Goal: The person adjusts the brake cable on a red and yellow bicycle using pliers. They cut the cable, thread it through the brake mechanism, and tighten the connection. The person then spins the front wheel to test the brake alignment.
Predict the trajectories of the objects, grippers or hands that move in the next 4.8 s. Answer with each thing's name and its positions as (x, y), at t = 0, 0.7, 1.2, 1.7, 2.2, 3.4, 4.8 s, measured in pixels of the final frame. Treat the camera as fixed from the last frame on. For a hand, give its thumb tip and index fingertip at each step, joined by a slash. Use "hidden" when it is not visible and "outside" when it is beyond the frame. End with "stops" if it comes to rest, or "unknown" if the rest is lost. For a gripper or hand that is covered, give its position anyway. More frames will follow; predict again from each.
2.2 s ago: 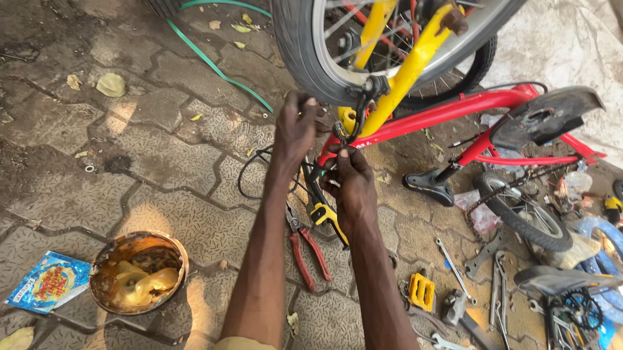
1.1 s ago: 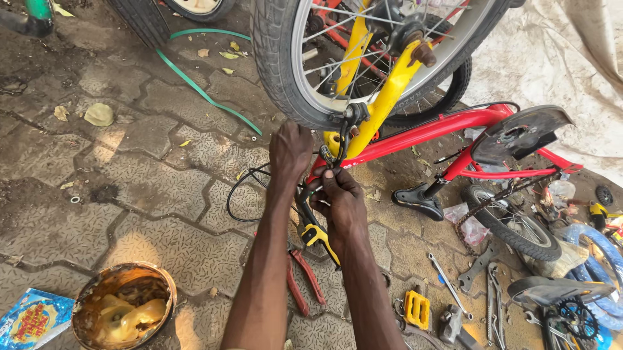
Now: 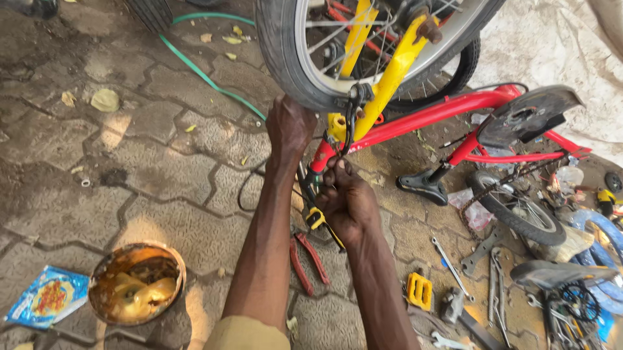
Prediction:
bicycle front wheel with yellow fork: (389, 29) (389, 29) (393, 36) (388, 37) (355, 98) stops
left hand: (305, 105)/(299, 105) (307, 107)/(298, 109) (307, 103)/(304, 106) (314, 96)/(302, 105) (353, 167)/(324, 92) (310, 102)/(318, 110) unknown
right hand: (335, 167)/(330, 169) (338, 167)/(330, 174) (327, 169)/(317, 178) (327, 160)/(316, 167) (332, 166)/(326, 165) (309, 159)/(300, 156) (290, 164)/(283, 161)

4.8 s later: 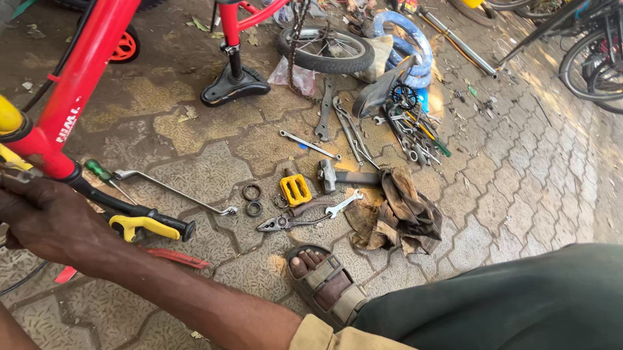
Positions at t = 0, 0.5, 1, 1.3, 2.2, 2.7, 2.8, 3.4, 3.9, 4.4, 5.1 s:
black brake cable: hidden hidden (51, 247) (32, 252) outside outside outside outside (42, 224) (45, 251) (66, 269)
right hand: outside (19, 188)/(10, 189) (13, 188)/outside (30, 188)/(20, 196) (4, 168)/outside (27, 181)/(2, 192) (11, 189)/outside outside outside outside outside

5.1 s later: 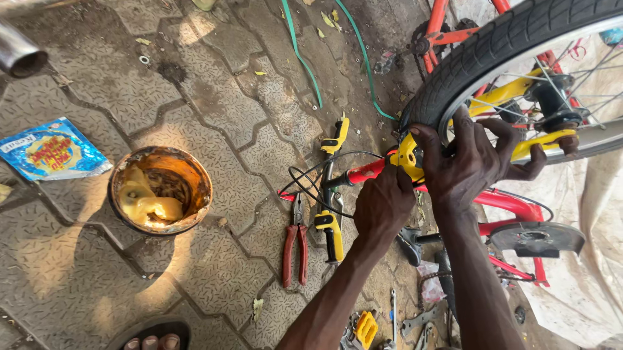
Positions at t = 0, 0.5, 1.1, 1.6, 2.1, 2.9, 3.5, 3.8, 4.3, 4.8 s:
black brake cable: (313, 194) (312, 199) (311, 205) (309, 170) (303, 209) (297, 154) (295, 151) (293, 155) (295, 159) (297, 162)
bicycle front wheel with yellow fork: (545, 95) (545, 98) (539, 99) (547, 108) (542, 95) (552, 97) (546, 101) (546, 99) (549, 103) (552, 100)
left hand: (403, 171)/(397, 176) (402, 170)/(395, 171) (393, 176)/(389, 189) (388, 158)/(379, 172) (387, 177)/(383, 200) (381, 119)/(375, 114) (391, 114)/(388, 114) (392, 101)/(387, 120) (395, 114)/(389, 124) (396, 114)/(400, 124)
right hand: (418, 128)/(456, 111) (414, 128)/(452, 112) (418, 130)/(454, 111) (420, 127)/(458, 111) (414, 119)/(449, 104) (460, 117)/(453, 114) (462, 117)/(449, 139) (461, 119)/(449, 138) stops

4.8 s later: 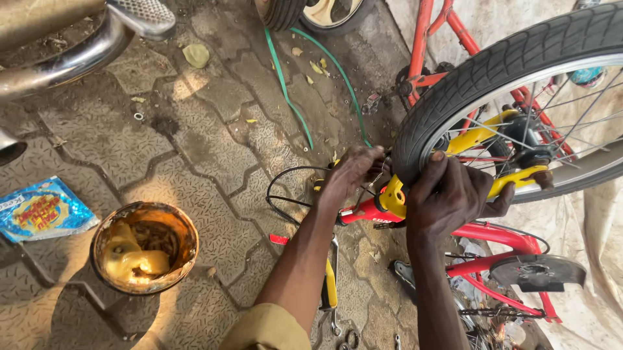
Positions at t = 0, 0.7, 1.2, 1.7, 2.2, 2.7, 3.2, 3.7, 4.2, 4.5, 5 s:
black brake cable: (287, 199) (290, 201) (289, 202) (284, 201) (310, 203) (307, 213) (285, 197) (282, 173) (306, 194) (283, 162) (280, 157)
bicycle front wheel with yellow fork: (521, 136) (520, 134) (524, 133) (525, 133) (520, 129) (448, 168) stops
left hand: (381, 148)/(386, 157) (383, 153)/(386, 157) (384, 148)/(387, 156) (377, 145)/(381, 149) (330, 156)/(341, 164) (329, 176)/(329, 183) (278, 138)/(272, 144) (268, 226)/(262, 225) (309, 171)/(311, 182) (295, 168)/(301, 175) (314, 156)/(315, 167)
right hand: (439, 154)/(429, 170) (437, 155)/(426, 172) (438, 155)/(427, 170) (439, 156)/(427, 169) (431, 160)/(432, 162) (338, 204)/(340, 196) (340, 211)/(338, 212) (321, 205)/(319, 207) (319, 207)/(314, 206) (318, 211)/(318, 206) outside

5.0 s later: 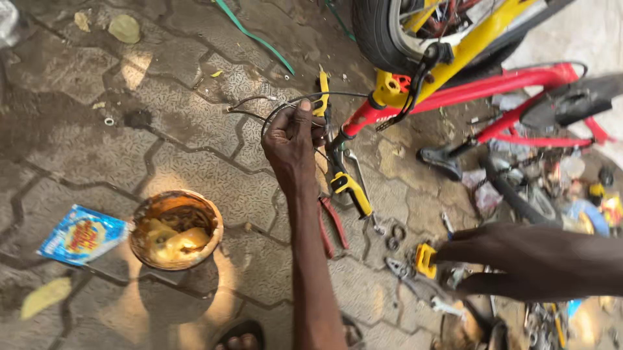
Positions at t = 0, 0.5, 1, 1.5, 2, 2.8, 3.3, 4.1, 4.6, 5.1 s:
red-handled pliers: (328, 213) (322, 214) (370, 226) (361, 222) (361, 224) (358, 235) (346, 254) (366, 267) (391, 239) (380, 244)
black brake cable: (268, 119) (275, 118) (308, 112) (309, 118) (313, 120) (303, 126) (296, 102) (300, 107) (309, 126) (312, 126)
left hand: (299, 102)/(307, 111) (315, 119)/(315, 131) (345, 126)/(349, 134) (360, 137)/(355, 146) (361, 137)/(353, 149) (236, 101)/(248, 99) (258, 72)/(257, 74) (259, 77)/(261, 77) (299, 135)/(291, 119) (340, 145)/(339, 149)
right hand: (450, 290)/(426, 265) (317, 224)/(332, 202) (364, 248)/(355, 224) (360, 248)/(348, 226) (358, 249)/(353, 239) (351, 258)/(343, 251) (337, 277)/(332, 265) (358, 296)/(349, 282) (387, 263)/(365, 251) (379, 261)/(365, 248)

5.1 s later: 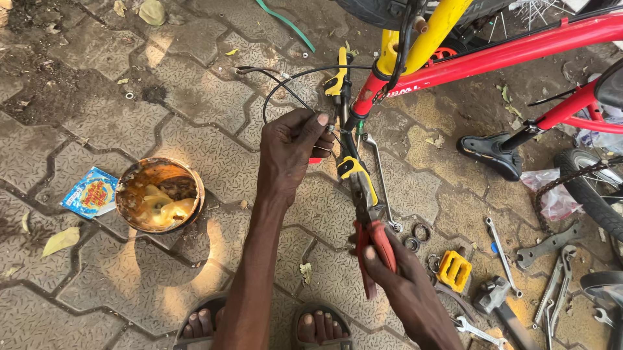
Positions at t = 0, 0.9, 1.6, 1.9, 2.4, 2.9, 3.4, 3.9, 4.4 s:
red-handled pliers: (371, 231) (357, 216) (359, 219) (362, 217) (356, 223) (355, 224) (356, 227) (366, 230) (363, 226)
black brake cable: (297, 97) (306, 104) (301, 103) (303, 104) (306, 110) (304, 110) (306, 108) (312, 114) (313, 114)
left hand: (325, 118)/(330, 123) (340, 128)/(349, 134) (330, 118)/(338, 129) (332, 128)/(338, 139) (340, 139)/(339, 158) (336, 138)/(339, 154) (343, 147)/(346, 158) (353, 157)/(344, 166) (356, 150)/(355, 158)
right hand: (365, 250)/(359, 236) (362, 234)/(347, 217) (355, 236)/(351, 225) (354, 240)/(350, 222) (352, 246)/(347, 234) (350, 247)/(341, 235) (357, 247)/(342, 228) (379, 255)/(360, 233) (379, 236)/(350, 229)

